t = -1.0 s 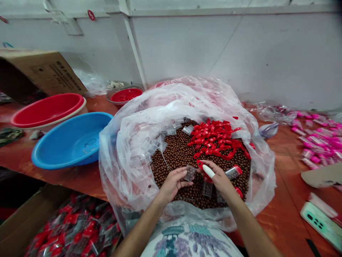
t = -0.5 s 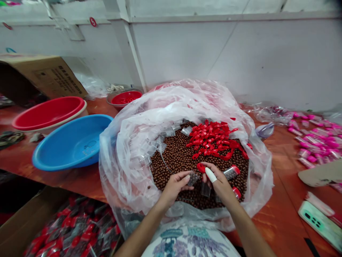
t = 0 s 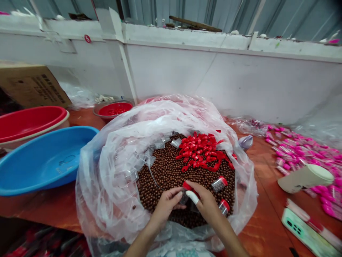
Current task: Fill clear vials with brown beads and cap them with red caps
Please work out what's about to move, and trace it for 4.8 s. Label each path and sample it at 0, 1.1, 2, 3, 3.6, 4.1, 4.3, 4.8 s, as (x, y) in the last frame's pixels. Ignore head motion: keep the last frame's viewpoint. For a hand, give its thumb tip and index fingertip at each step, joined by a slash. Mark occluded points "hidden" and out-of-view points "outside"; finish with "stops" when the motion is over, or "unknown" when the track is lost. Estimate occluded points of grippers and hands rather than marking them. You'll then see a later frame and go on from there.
clear vial filled with brown beads: (183, 197) (185, 198) (184, 203) (186, 202) (186, 205) (193, 207) (181, 217) (181, 217)
red cap: (187, 186) (189, 188) (186, 193) (187, 190) (186, 194) (195, 196) (181, 204) (181, 204)
left hand: (183, 194)/(187, 188) (184, 193)/(188, 188) (184, 187)/(187, 186) (183, 186)/(188, 181) (183, 187)/(190, 183) (169, 170)/(170, 165) (156, 164)/(156, 159) (170, 169)/(173, 164)
right hand: (191, 194)/(185, 183) (197, 199)/(191, 186) (185, 209)/(185, 188) (185, 213)/(188, 185) (187, 209)/(186, 190) (193, 213)/(194, 190) (196, 218)/(196, 191) (202, 182)/(190, 173)

